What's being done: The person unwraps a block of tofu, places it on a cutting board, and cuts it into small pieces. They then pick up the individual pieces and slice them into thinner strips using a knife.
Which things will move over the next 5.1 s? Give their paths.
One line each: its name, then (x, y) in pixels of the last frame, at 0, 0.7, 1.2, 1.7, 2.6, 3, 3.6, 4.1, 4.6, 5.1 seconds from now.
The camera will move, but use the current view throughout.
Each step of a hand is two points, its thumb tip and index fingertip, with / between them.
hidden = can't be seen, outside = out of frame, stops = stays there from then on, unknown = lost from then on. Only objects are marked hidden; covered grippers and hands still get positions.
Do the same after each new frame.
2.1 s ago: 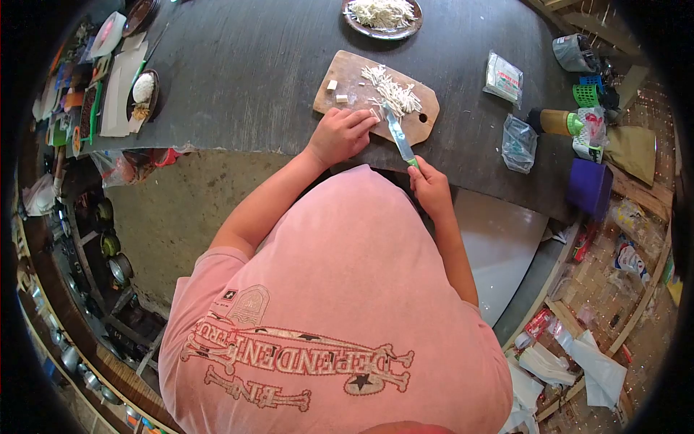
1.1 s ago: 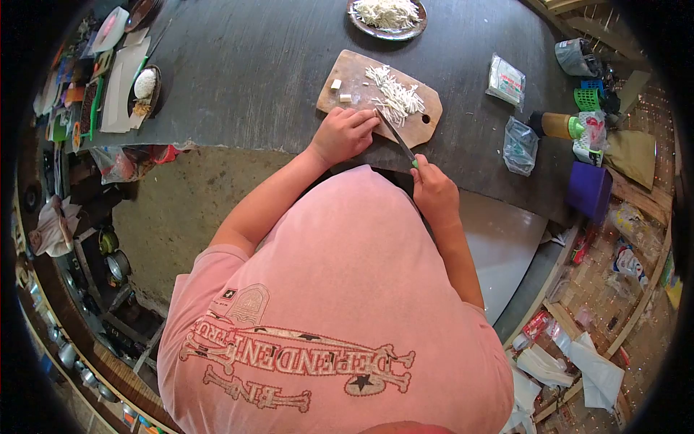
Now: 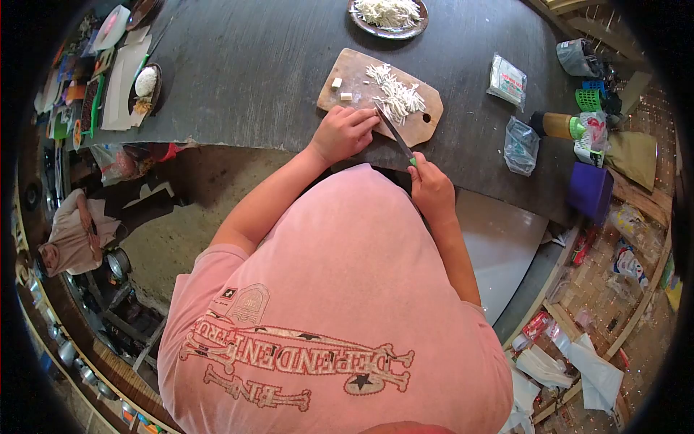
green-handled knife: (398, 137) (403, 140) (404, 134) (405, 130) (398, 137) (399, 137) (397, 138) (413, 132) stops
right hand: (410, 166)/(414, 151) (413, 164)/(414, 157) (417, 160)/(420, 146) (415, 155)/(419, 142) (412, 166)/(416, 151) (413, 165)/(417, 150) (405, 162)/(408, 156) (424, 162)/(428, 149) (410, 159)/(417, 147) (420, 160)/(423, 149)

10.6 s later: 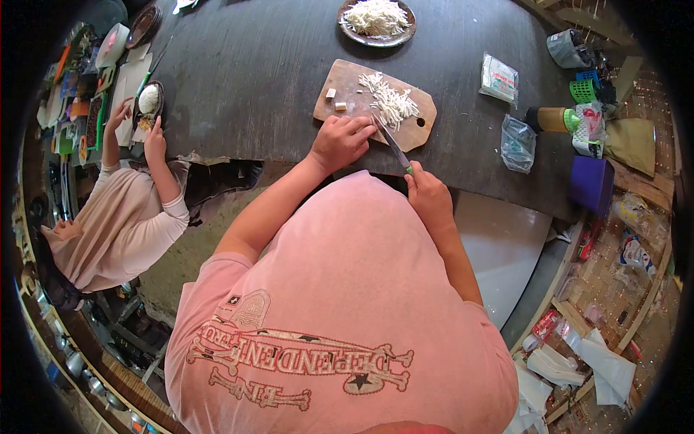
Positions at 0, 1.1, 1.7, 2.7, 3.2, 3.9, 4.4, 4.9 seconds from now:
green-handled knife: (395, 145) (393, 144) (392, 142) (395, 142) (393, 145) (398, 148) (400, 131) (415, 104)
left hand: (366, 137)/(374, 126) (366, 138)/(374, 127) (365, 138)/(373, 126) (366, 140)/(374, 127) (366, 141)/(373, 128) (365, 139)/(373, 125) (355, 121)/(359, 115) (353, 75)/(354, 65)
right hand: (406, 174)/(411, 161) (404, 173)/(410, 161) (405, 171)/(410, 158) (408, 169)/(413, 157) (406, 172)/(412, 161) (412, 173)/(415, 161) (414, 155)/(419, 145) (432, 128)/(432, 116)

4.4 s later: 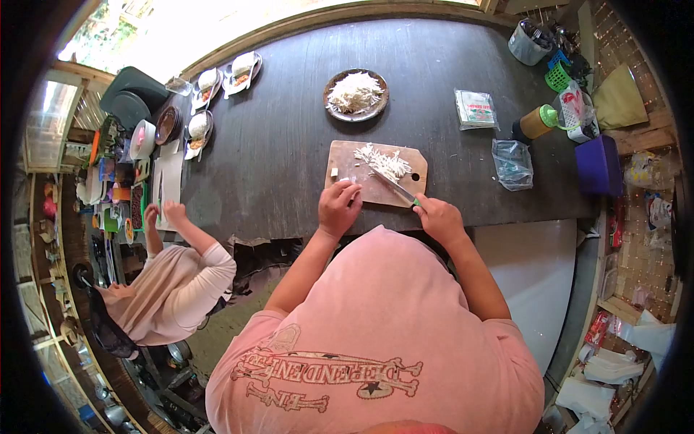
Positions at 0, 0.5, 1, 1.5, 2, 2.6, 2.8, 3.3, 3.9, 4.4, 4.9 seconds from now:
green-handled knife: (398, 190) (401, 163) (409, 165) (425, 175) (408, 168) (369, 162) (368, 156) (373, 152) (372, 155) (375, 149) (381, 146)
small white tofu cube: (345, 180) (345, 180) (345, 180) (348, 182) (359, 181) (377, 187) (378, 182) (378, 183) (377, 188) stops
left hand: (357, 192)/(358, 185) (345, 153)/(344, 144) (331, 168)/(328, 160) (349, 185)/(346, 178) (360, 184)/(356, 178) (376, 192)/(370, 183) (377, 189)/(371, 179) (377, 191)/(374, 182) (375, 193)/(370, 178) stops
right hand: (414, 208)/(417, 197) (421, 180)/(419, 169) (420, 172)/(416, 162) (428, 185)/(427, 168) (417, 192)/(416, 177) (378, 191)/(378, 187) (378, 186)/(377, 181) (378, 184)/(378, 184) (377, 186)/(379, 187) (375, 191)/(382, 186) (378, 184)/(382, 180)

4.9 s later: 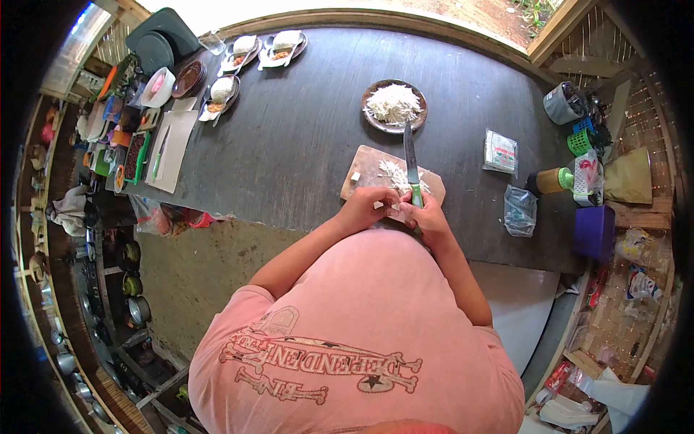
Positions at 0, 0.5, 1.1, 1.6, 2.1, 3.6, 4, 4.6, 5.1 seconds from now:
green-handled knife: (412, 165) (409, 166) (405, 172) (444, 197) (445, 210) (398, 219) (399, 218) (405, 217) (402, 209)
small white tofu cube: (396, 205) (393, 200) (375, 194) (373, 198) (383, 191) stops
left hand: (393, 211)/(397, 197) (395, 205)/(392, 195) (381, 198)/(374, 192) (380, 194)/(375, 192) (384, 190)/(379, 188) (377, 201)/(380, 192) stops
right hand: (400, 201)/(404, 198) (398, 200)/(401, 198) (393, 205)/(398, 203) (438, 228)/(441, 220) (453, 236)/(449, 230) (404, 251)/(409, 227) (407, 250)/(410, 225) (410, 248)/(413, 228) (411, 240)/(412, 219)

